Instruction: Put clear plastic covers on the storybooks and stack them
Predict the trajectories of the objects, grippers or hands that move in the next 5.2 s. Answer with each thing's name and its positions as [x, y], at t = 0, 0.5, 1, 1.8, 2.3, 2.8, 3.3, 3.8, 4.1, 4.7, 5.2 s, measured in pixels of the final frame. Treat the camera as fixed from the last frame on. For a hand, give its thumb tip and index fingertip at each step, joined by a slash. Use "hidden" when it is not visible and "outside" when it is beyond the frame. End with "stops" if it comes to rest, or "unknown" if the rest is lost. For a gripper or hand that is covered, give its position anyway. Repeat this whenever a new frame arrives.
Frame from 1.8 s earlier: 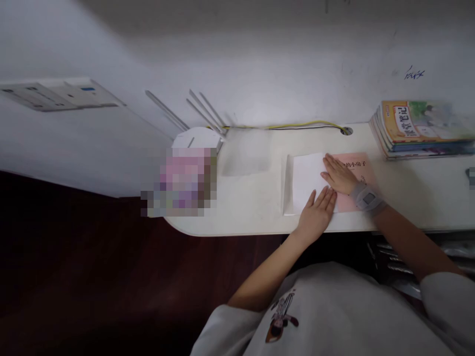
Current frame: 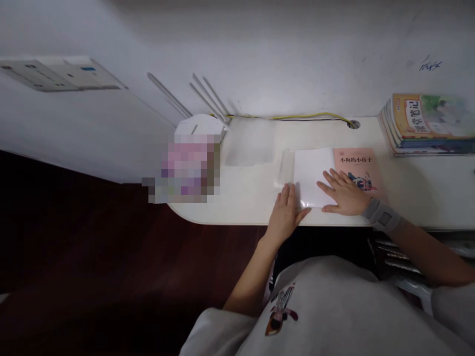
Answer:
yellow storybook with house picture: [338, 178] [340, 179] [351, 195] [347, 190] [352, 192] [352, 192] [343, 194] [342, 191] [342, 186] [339, 184] [336, 184]
clear plastic book cover: [310, 178] [306, 174] [340, 185] [341, 185] [350, 183] [346, 188] [341, 191] [343, 189] [343, 183] [339, 182] [336, 183]
left hand: [308, 210]/[294, 185] [282, 186]/[281, 193] [349, 198]/[343, 170] [325, 172]/[310, 153] [398, 142]/[377, 156] [372, 177]/[376, 183] [368, 177]/[369, 182] [371, 172]/[369, 175] [382, 131]/[378, 136] [312, 157]/[309, 161] [306, 161]/[308, 157]

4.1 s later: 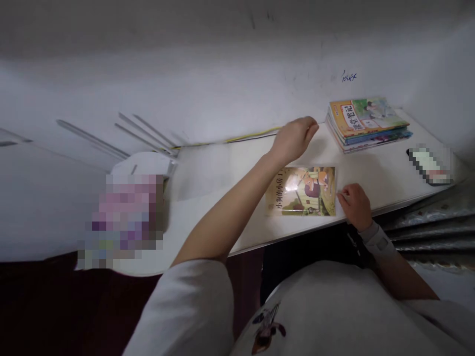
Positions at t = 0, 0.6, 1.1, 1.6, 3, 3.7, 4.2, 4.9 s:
left hand: [317, 136]/[318, 140] [271, 171]/[271, 175] [266, 176]/[269, 171] [302, 184]/[292, 172] [273, 183]/[265, 178] [270, 183]/[266, 179] [270, 174]/[265, 183] [300, 181]/[296, 169]
right hand: [338, 196]/[338, 198] [327, 169]/[330, 172] [319, 162]/[317, 161] [319, 160]/[316, 155] [307, 179]/[307, 166] [314, 169]/[308, 163] [318, 155]/[322, 166] [317, 161]/[321, 164]

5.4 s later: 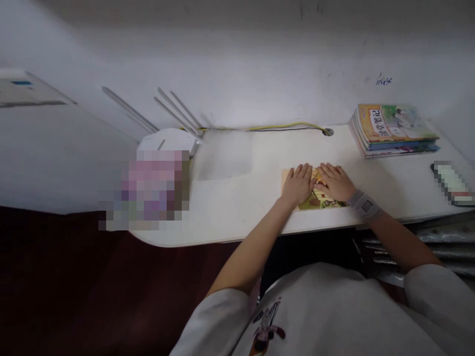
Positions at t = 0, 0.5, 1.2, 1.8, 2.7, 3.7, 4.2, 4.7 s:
yellow storybook with house picture: [315, 189] [313, 188] [316, 186] [380, 133] [387, 122] [396, 123] stops
clear plastic book cover: [315, 189] [313, 188] [314, 186] [376, 135] [386, 123] hidden hidden hidden
clear plastic book cover: hidden hidden hidden hidden hidden [215, 158] [298, 144] [269, 193]
left hand: [315, 180]/[311, 168] [301, 165]/[295, 167] [289, 174]/[287, 182] [346, 132]/[346, 129] [352, 133]/[350, 123] [236, 170]/[237, 174] [291, 175]/[297, 170] [257, 205]/[252, 196]
right hand: [315, 185]/[318, 169] [323, 182]/[326, 168] [324, 180]/[327, 166] [395, 127]/[398, 120] [399, 110]/[402, 103] [328, 178]/[328, 167] [312, 182]/[320, 160] [332, 212]/[328, 197]

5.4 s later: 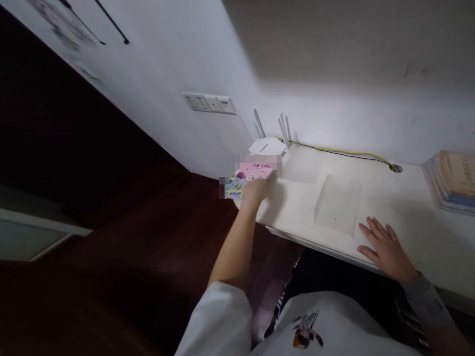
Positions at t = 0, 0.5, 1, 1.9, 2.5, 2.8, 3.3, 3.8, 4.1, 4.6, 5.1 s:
pink storybook: [250, 179] [344, 181] [341, 202] [358, 203] [352, 205] [354, 209] [355, 213] [358, 211] [357, 212] [367, 215] [374, 217]
left hand: [264, 185]/[261, 184] [321, 184]/[322, 175] [321, 202]/[322, 196] [374, 225]/[392, 210] [383, 232]/[391, 223] [387, 237]/[395, 229] [387, 243]/[393, 235] [394, 250]/[399, 226] [338, 203]/[333, 187] [333, 205]/[329, 187] [333, 203]/[331, 194]
right hand: [360, 246]/[359, 226] [374, 239]/[376, 223] [382, 240]/[383, 225] [395, 237]/[399, 223] [401, 235]/[398, 222] [403, 234]/[400, 220] [403, 234]/[401, 222] [404, 237]/[401, 223] [381, 230]/[379, 216] [379, 234]/[383, 216] [389, 238]/[391, 218]

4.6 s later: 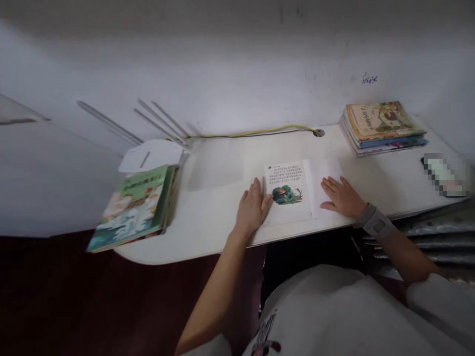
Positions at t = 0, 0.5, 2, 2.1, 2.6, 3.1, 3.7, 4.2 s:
pink storybook: [307, 190] [313, 190] [309, 197] [307, 197] [314, 197] [315, 196] [313, 193] [326, 187]
clear plastic book cover: [264, 200] [265, 200] [255, 214] [254, 215] [259, 213] [260, 216] [263, 217] [254, 214]
left hand: [269, 196]/[259, 179] [268, 195]/[265, 185] [273, 227]/[271, 214] [275, 231]/[274, 218] [278, 224]/[277, 205] [278, 231]/[264, 203] [297, 249]/[284, 217] [287, 231]/[280, 214]
right hand: [320, 204]/[319, 185] [328, 203]/[326, 184] [299, 237]/[300, 228] [300, 239]/[303, 232] [295, 245]/[296, 223] [289, 249]/[294, 220] [322, 200]/[319, 197] [356, 194]/[357, 187]

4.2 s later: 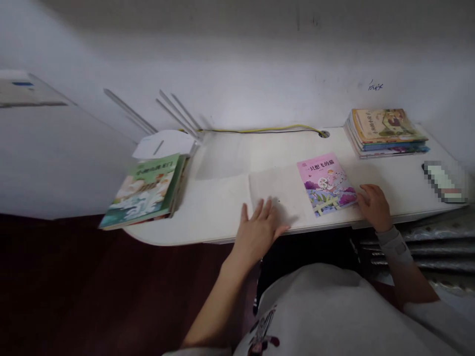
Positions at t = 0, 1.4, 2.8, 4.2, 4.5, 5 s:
pink storybook: [327, 185] [320, 183] [320, 190] stops
clear plastic book cover: [260, 200] [271, 193] stops
left hand: [288, 223]/[282, 207] [294, 215]/[285, 194] [299, 209]/[279, 188] [295, 214]/[277, 192] [276, 205]/[268, 188] [301, 220]/[286, 193]
right hand: [357, 194]/[357, 187] [294, 204]/[285, 192] [296, 175]/[300, 167] [298, 195]/[299, 176] [296, 193]/[297, 177] [299, 180]/[300, 164]

